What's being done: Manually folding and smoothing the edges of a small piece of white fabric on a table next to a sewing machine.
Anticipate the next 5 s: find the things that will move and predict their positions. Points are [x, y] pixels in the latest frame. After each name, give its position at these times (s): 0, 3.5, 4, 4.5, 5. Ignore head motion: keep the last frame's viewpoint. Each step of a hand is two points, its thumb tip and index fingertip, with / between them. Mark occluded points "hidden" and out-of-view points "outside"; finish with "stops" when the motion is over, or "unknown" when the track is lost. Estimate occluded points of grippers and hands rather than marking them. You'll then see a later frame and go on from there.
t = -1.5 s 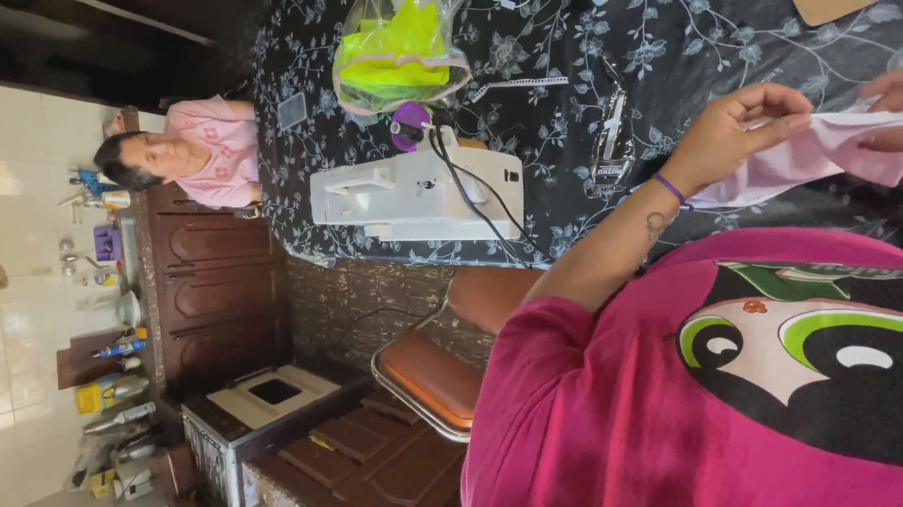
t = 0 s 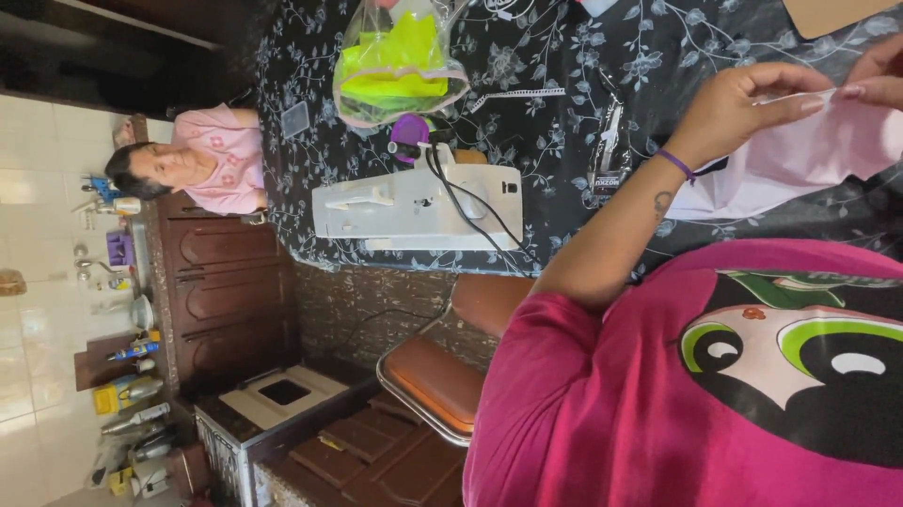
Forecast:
left hand: [818, 106]/[828, 86] [798, 100]/[808, 94] [797, 99]/[805, 88] [800, 100]/[807, 87] [805, 101]/[809, 88]
right hand: [837, 91]/[843, 102] [867, 81]/[865, 99] [828, 100]/[824, 108] [822, 86]/[819, 95] [826, 79]/[827, 81]

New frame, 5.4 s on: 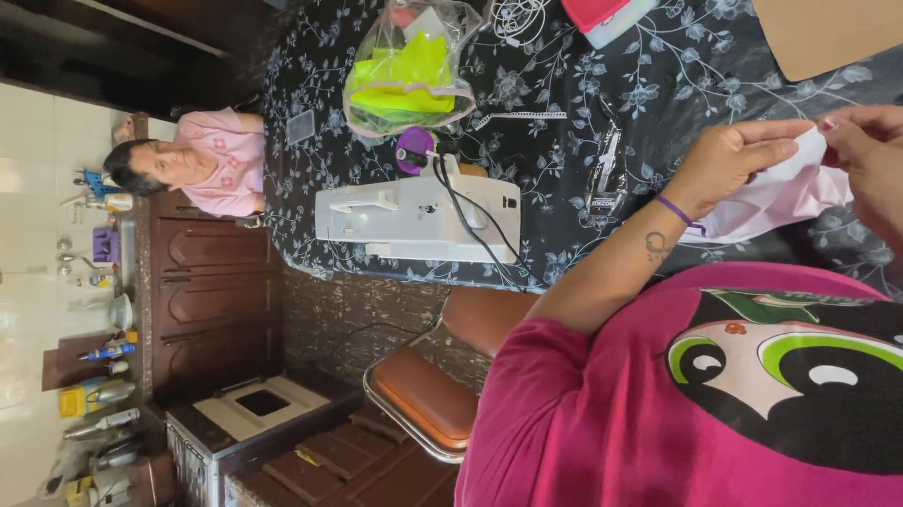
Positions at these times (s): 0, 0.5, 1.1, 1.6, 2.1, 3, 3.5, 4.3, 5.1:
pinkish-white fabric piece: [776, 193] [774, 192] [776, 192] [777, 189] [776, 189] [738, 198] [751, 173] [762, 191] [766, 197]
left hand: [796, 150]/[809, 128] [794, 152]/[812, 124] [794, 147]/[811, 122] [793, 143]/[811, 119] [799, 144]/[816, 118] [758, 155]/[796, 130] [704, 151]/[727, 141] [782, 173]/[790, 147] [793, 168]/[782, 156]
right hand: [822, 121]/[823, 122] [834, 115]/[829, 116] [826, 107]/[814, 113] [831, 96]/[821, 102] [826, 112]/[824, 114] [784, 182]/[753, 138] [845, 135]/[838, 123] [828, 146]/[825, 140] [831, 145]/[820, 147]

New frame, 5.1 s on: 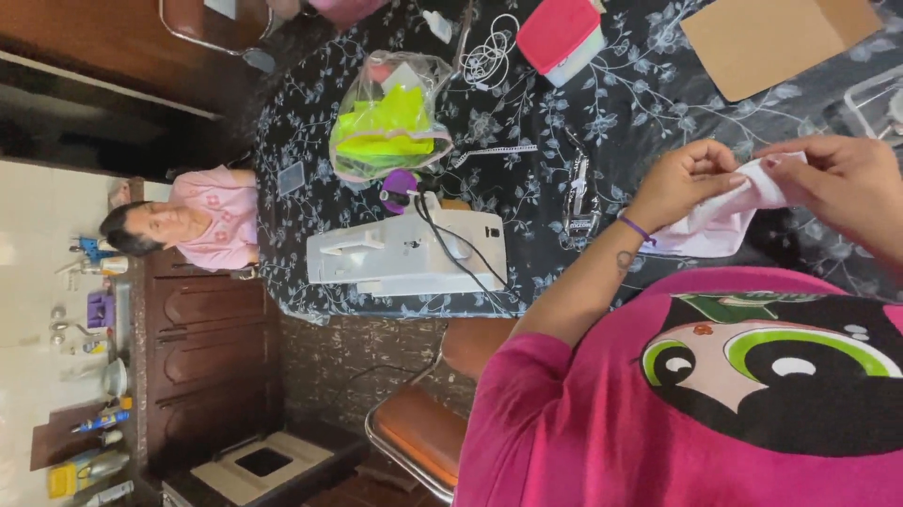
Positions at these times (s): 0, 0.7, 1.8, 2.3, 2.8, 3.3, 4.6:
left hand: [742, 181]/[731, 171] [736, 196]/[759, 167] [733, 186]/[755, 150] [737, 185]/[759, 149] [743, 184]/[767, 149] [745, 182]/[772, 147] [765, 179]/[781, 148]

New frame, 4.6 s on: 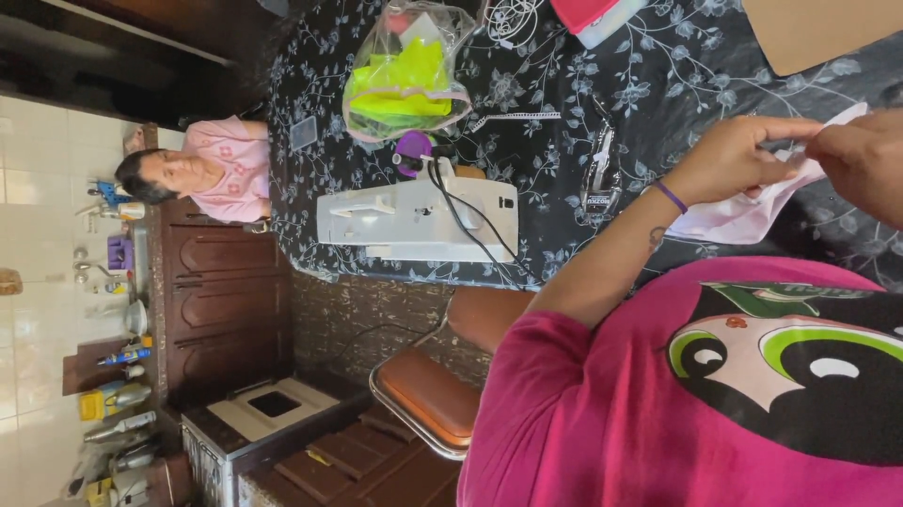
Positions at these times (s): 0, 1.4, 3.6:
pinkish-white fabric piece: [755, 201] [754, 202] [804, 151]
left hand: [805, 167]/[828, 134] [792, 169]/[821, 120] [732, 232]/[727, 229]
right hand: [822, 142]/[809, 152] [799, 143]/[809, 134] [716, 52]/[713, 34]

